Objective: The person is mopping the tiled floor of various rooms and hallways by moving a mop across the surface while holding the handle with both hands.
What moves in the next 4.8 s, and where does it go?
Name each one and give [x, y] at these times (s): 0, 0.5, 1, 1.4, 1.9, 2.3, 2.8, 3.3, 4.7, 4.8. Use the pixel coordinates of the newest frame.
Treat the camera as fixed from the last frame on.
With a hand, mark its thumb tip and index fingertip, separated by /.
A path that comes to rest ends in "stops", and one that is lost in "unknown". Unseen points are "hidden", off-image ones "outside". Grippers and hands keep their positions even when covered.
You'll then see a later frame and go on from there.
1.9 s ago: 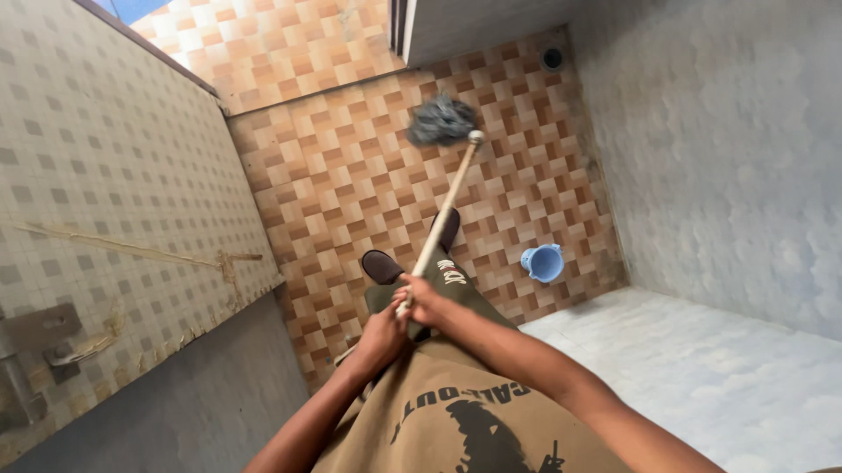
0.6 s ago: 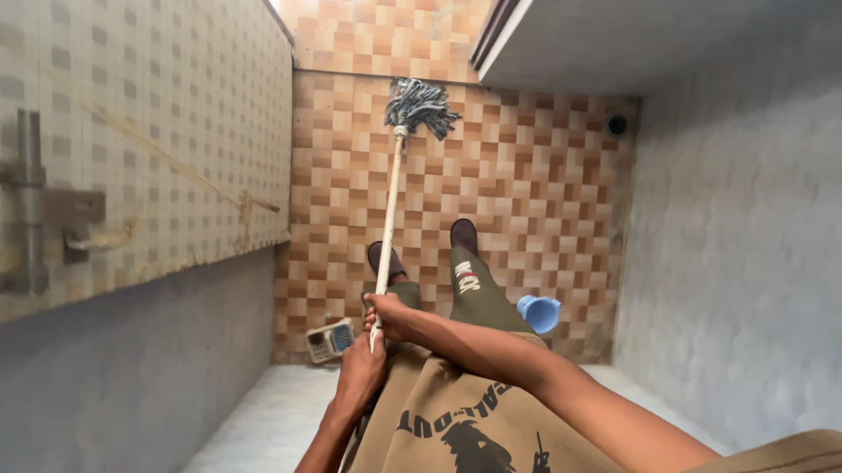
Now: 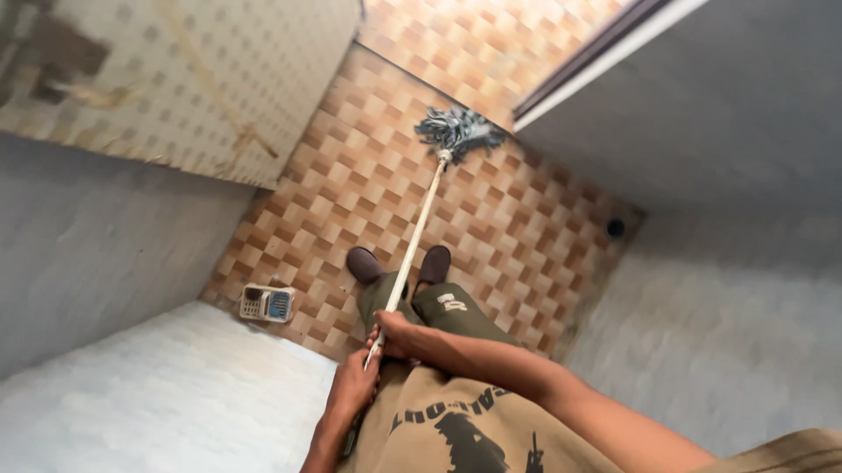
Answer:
string mop with pale handle: [421, 226] [350, 242] [383, 209] [377, 253] [411, 256] [486, 146] [480, 169] [428, 211] [506, 155] [519, 161]
left hand: [378, 350]/[376, 365] [365, 382]/[366, 388] [428, 322]/[429, 332] [480, 323]/[475, 322] [520, 367]/[500, 358] [523, 261]/[517, 270] [538, 272]/[540, 285] [515, 268]/[507, 271] [547, 232]/[527, 222] [552, 264]/[550, 272]
right hand: [372, 315]/[374, 325] [355, 347]/[358, 352] [402, 294]/[409, 302] [439, 312]/[451, 317] [475, 348]/[486, 352] [488, 232]/[496, 241] [495, 254]/[500, 258] [467, 262]/[478, 267] [505, 207]/[511, 220] [517, 237]/[523, 246]

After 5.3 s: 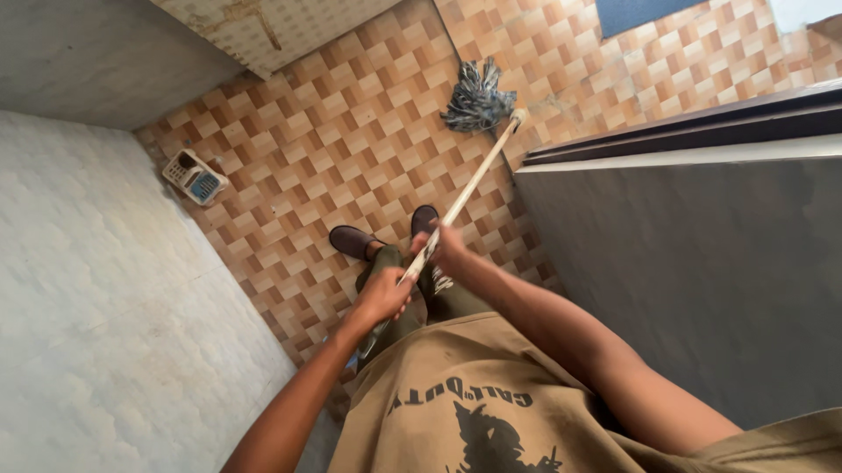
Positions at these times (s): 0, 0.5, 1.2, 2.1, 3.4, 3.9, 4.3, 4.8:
string mop with pale handle: [468, 192] [394, 200] [468, 196] [298, 266] [359, 209] [352, 259] [330, 386] [338, 291]
left hand: [416, 274]/[413, 290] [365, 338]/[362, 342] [415, 298]/[409, 304] [330, 403]/[336, 411] [410, 312]/[426, 318] [431, 363]/[448, 373] [436, 430]/[457, 422] [418, 384]/[428, 385]
right hand: [436, 222]/[431, 227] [377, 255]/[378, 245] [446, 233]/[448, 226] [318, 323]/[312, 307] [385, 242]/[390, 247] [391, 290]/[392, 285] [381, 391]/[370, 372] [377, 313]/[380, 308]

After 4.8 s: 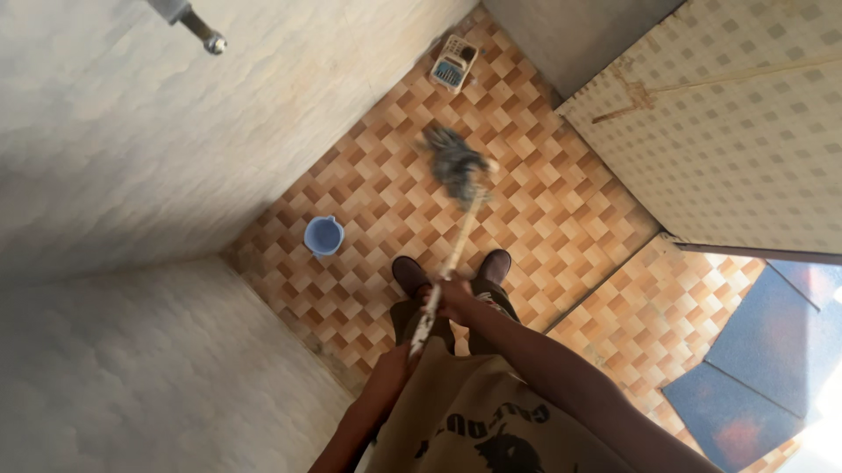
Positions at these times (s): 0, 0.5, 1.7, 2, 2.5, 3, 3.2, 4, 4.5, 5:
string mop with pale handle: [459, 244] [509, 263] [678, 357] [701, 279] [718, 342] [755, 369] [794, 359] outside outside outside
left hand: [418, 352]/[410, 359] [425, 351]/[426, 351] [631, 342]/[614, 336] [659, 274]/[642, 270] [697, 281]/[680, 270] [759, 313]/[736, 305] [798, 322]/[775, 313] outside outside outside
right hand: [435, 281]/[434, 281] [465, 288]/[464, 288] [609, 335]/[607, 331] [642, 266]/[636, 265] [658, 306]/[652, 304] [706, 330]/[698, 327] [742, 322]/[734, 318] [742, 460]/[738, 455] [826, 443]/[822, 437] outside

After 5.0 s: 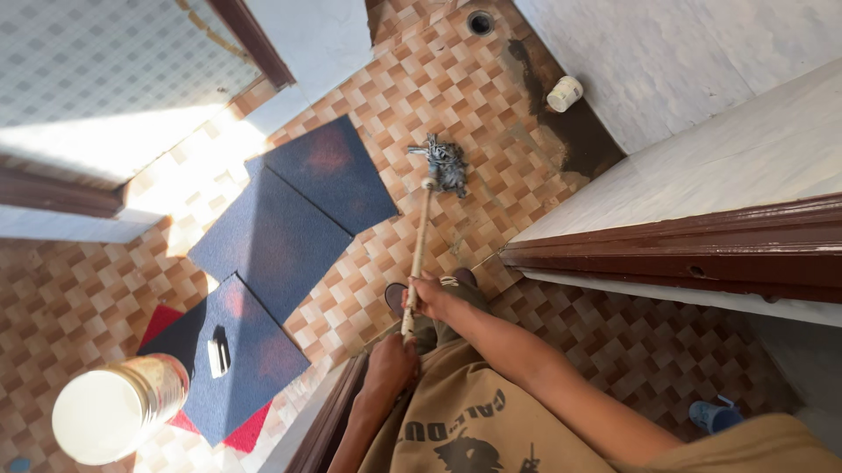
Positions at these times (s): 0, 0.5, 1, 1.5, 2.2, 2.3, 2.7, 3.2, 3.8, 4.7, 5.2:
string mop with pale handle: [418, 250] [500, 234] [436, 137] [510, 117] [459, 46] [439, 32] [430, 20] [501, 19] [422, 49] [421, 69] [291, 108]
left hand: [412, 337]/[403, 352] [455, 286]/[445, 288] [420, 198]/[419, 216] [459, 147]/[452, 155] [407, 64]/[407, 77] [394, 57]/[392, 70] [396, 47]/[393, 68] [473, 28]/[469, 47] [457, 86]/[459, 101] [447, 122]/[455, 140] [335, 118]/[346, 123]
right hand: [408, 276]/[408, 276] [483, 245]/[482, 248] [414, 180]/[419, 168] [481, 143]/[483, 145] [432, 80]/[433, 81] [415, 65]/[414, 69] [403, 63]/[405, 66] [479, 55]/[481, 59] [424, 94]/[424, 94] [423, 108]/[424, 109] [313, 138]/[315, 142]

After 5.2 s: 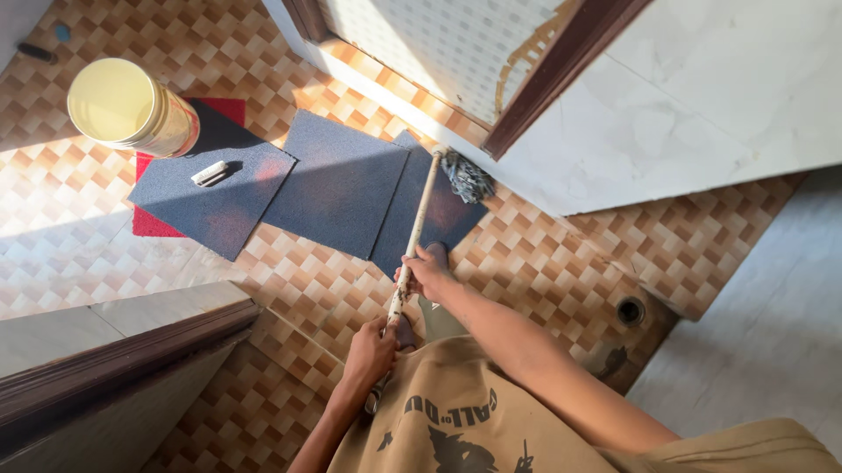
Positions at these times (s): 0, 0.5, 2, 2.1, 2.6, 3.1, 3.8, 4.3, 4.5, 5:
string mop with pale handle: [414, 239] [380, 185] [242, 122] [223, 116] [96, 4] outside outside outside outside outside
left hand: [396, 319]/[400, 324] [393, 268]/[393, 272] [200, 194]/[212, 204] [180, 180]/[195, 186] [91, 48]/[110, 68] outside/[95, 12] outside outside outside outside
right hand: [401, 257]/[403, 253] [379, 215]/[386, 203] [254, 175]/[264, 162] [237, 165]/[251, 157] [124, 59]/[154, 52] [152, 28]/[172, 32] outside outside outside outside

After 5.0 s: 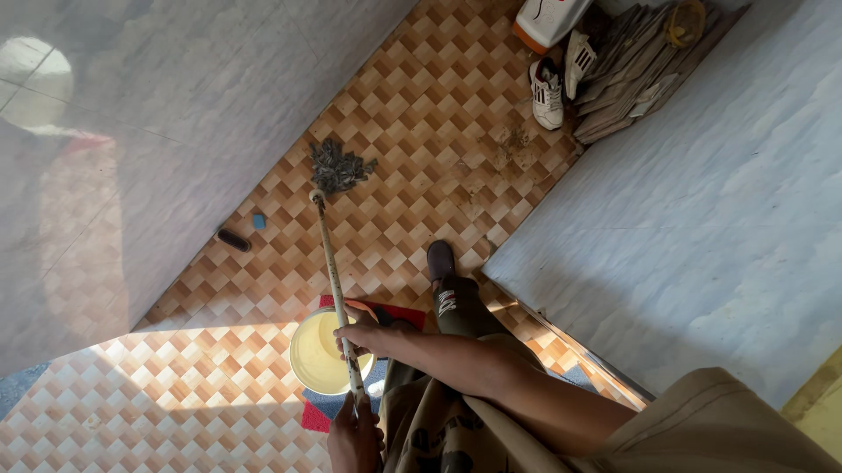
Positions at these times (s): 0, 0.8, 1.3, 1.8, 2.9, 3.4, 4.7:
string mop with pale handle: [334, 282] [497, 228] [370, 164] [385, 155] [330, 52] [438, 97] [355, 102]
left hand: [365, 397]/[364, 391] [443, 295]/[443, 292] [324, 249]/[331, 251] [306, 231]/[312, 224] [264, 110]/[265, 113] [346, 114]/[339, 115] [263, 69]/[257, 74]
right hand: [336, 335]/[339, 303] [472, 248]/[489, 243] [352, 200]/[373, 185] [358, 190]/[386, 183] [304, 91]/[335, 92] [400, 117]/[410, 121] [348, 111]/[355, 116]

